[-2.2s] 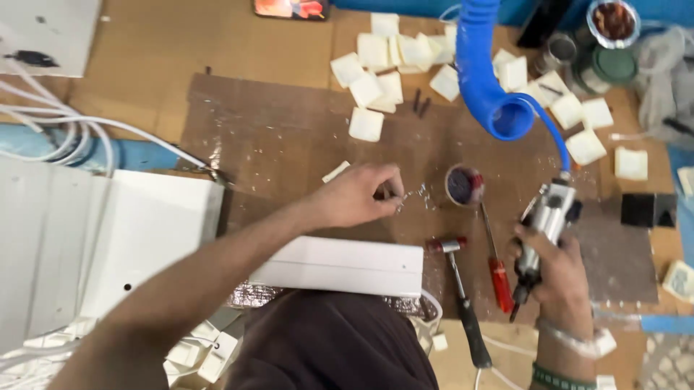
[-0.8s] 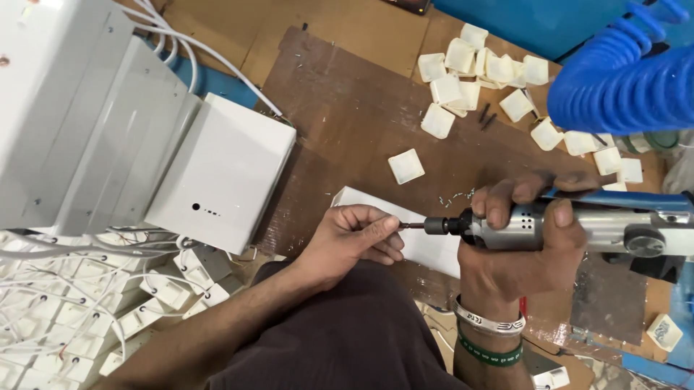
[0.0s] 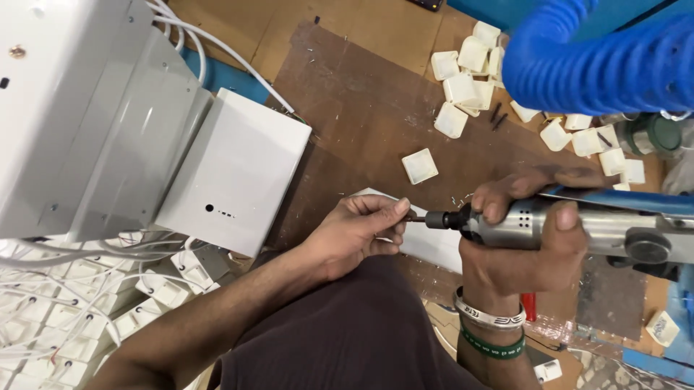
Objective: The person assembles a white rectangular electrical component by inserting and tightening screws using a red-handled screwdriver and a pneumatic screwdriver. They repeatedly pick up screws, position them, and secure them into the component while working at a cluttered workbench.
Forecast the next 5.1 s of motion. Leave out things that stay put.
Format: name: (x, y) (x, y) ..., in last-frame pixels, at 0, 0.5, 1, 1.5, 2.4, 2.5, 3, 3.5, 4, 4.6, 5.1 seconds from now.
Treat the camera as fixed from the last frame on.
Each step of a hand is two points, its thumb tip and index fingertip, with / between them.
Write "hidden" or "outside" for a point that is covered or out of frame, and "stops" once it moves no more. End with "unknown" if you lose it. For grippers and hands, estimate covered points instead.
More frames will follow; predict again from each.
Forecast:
silver pneumatic screwdriver with blue hose: (564, 227) (571, 222) (528, 232) (487, 229) (431, 212) (436, 212) (440, 216) (418, 203) (424, 230) (453, 230) (488, 212)
white rectangular electrical component: (421, 234) (421, 234) (421, 234) (421, 234) (399, 226) (399, 226) (404, 230) (404, 233) (403, 233) (407, 245) (425, 248)
small metal screw: (409, 218) (415, 213) (410, 218) (383, 231) (376, 214) (377, 214) hidden hidden hidden hidden hidden
left hand: (400, 205)/(404, 221) (399, 213)/(410, 210) (394, 210)/(409, 216) (385, 242)/(389, 187) (381, 228)/(377, 167) (380, 229)/(376, 168) (379, 230)/(378, 166) (381, 229)/(379, 166) (381, 229)/(379, 169) (377, 239)/(382, 178) (385, 231)/(387, 184)
right hand: (569, 205)/(563, 188) (605, 209)/(602, 179) (579, 224)/(588, 186) (490, 243)/(502, 204) (405, 217)/(414, 184) (410, 214)/(416, 186) (423, 209)/(437, 189) (385, 195)/(400, 186) (406, 214)/(432, 196) (405, 212)/(423, 191) (444, 196)/(451, 179)

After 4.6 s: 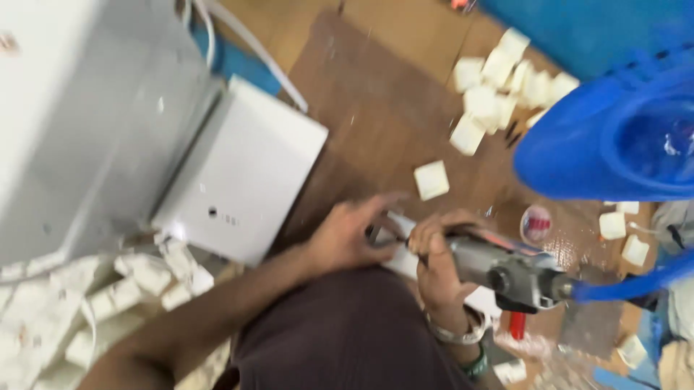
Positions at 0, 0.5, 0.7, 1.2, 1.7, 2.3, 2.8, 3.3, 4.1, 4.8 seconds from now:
silver pneumatic screwdriver with blue hose: (493, 268) (515, 245) (589, 258) (572, 288) (543, 282) (536, 318) stops
red-handled screwdriver: (518, 319) (518, 319) (518, 319) (518, 319) (518, 319) outside (563, 256) (513, 255) (498, 259) (510, 259)
white rectangular electrical component: (418, 262) (439, 270) (440, 258) (432, 253) (426, 250) (432, 264) (439, 254) (429, 253) (423, 260) (424, 259)
left hand: (391, 254)/(406, 195) (400, 247)/(409, 201) (398, 237)/(408, 198) (380, 222)/(371, 194) (376, 203)/(365, 190) (377, 239)/(383, 219) (384, 224)/(396, 203) (384, 230)/(396, 206) (390, 240)/(392, 232) (391, 239)/(392, 227)
right hand: (432, 236)/(453, 217) (471, 222)/(478, 206) (557, 232)/(555, 218) (553, 284)/(574, 289) (517, 281)/(535, 286) outside (692, 255)/(628, 239) (666, 297)/(553, 249) (589, 277)/(496, 249) (569, 276)/(515, 226)

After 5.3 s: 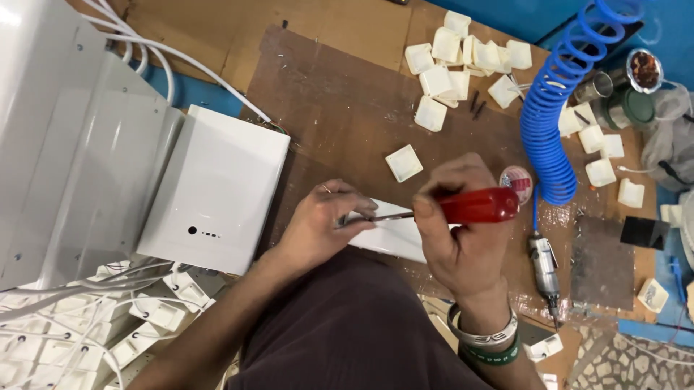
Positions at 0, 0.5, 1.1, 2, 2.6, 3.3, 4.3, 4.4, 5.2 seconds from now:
silver pneumatic screwdriver with blue hose: (545, 271) (545, 271) (545, 271) (545, 271) (545, 271) (545, 271) (545, 271) (545, 271) (504, 256)
red-handled screwdriver: (445, 209) (445, 203) (419, 198) (366, 254) (367, 237) (393, 238) (654, 263) (616, 261) (576, 272)
white rectangular electrical component: (399, 232) (412, 231) (410, 230) (401, 238) (410, 241) (402, 240) (375, 234) stops
left hand: (372, 226)/(372, 210) (366, 221)/(373, 196) (365, 218)/(370, 192) (374, 229)/(370, 220) (374, 227)/(372, 218) (374, 230)/(368, 204) (320, 205)/(325, 187) (332, 198)/(335, 181) (406, 232)/(406, 212)
right hand: (422, 197)/(439, 184) (452, 184)/(461, 170) (424, 184)/(436, 169) (518, 243)/(459, 217) (498, 173)/(450, 191) (444, 190)/(469, 155) (630, 257)/(631, 265) (584, 259)/(592, 271) (486, 263)/(511, 253)

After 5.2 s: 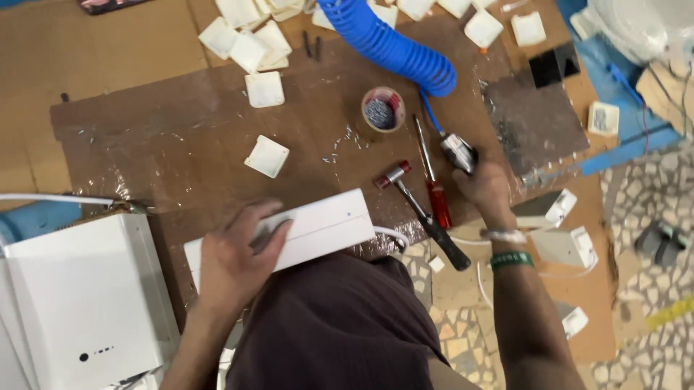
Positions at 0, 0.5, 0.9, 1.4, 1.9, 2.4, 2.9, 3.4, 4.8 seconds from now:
silver pneumatic screwdriver with blue hose: (464, 158) (465, 133) (443, 115) (421, 130) (394, 157) (386, 166) (415, 141) (458, 138) (429, 142)
left hand: (288, 224)/(275, 206) (305, 220)/(295, 203) (315, 227)/(306, 209) (329, 229)/(320, 211) (383, 178)/(350, 165) (368, 185)/(344, 187) (307, 170)/(307, 150) (257, 129)/(253, 126) (262, 185)/(267, 175)
right hand: (455, 173)/(475, 149) (452, 137)/(439, 140) (432, 108)/(420, 112) (400, 130)/(399, 132) (375, 178)/(391, 174) (372, 177)/(392, 167) (385, 160)/(390, 161) (458, 145)/(437, 137) (471, 117)/(445, 111)

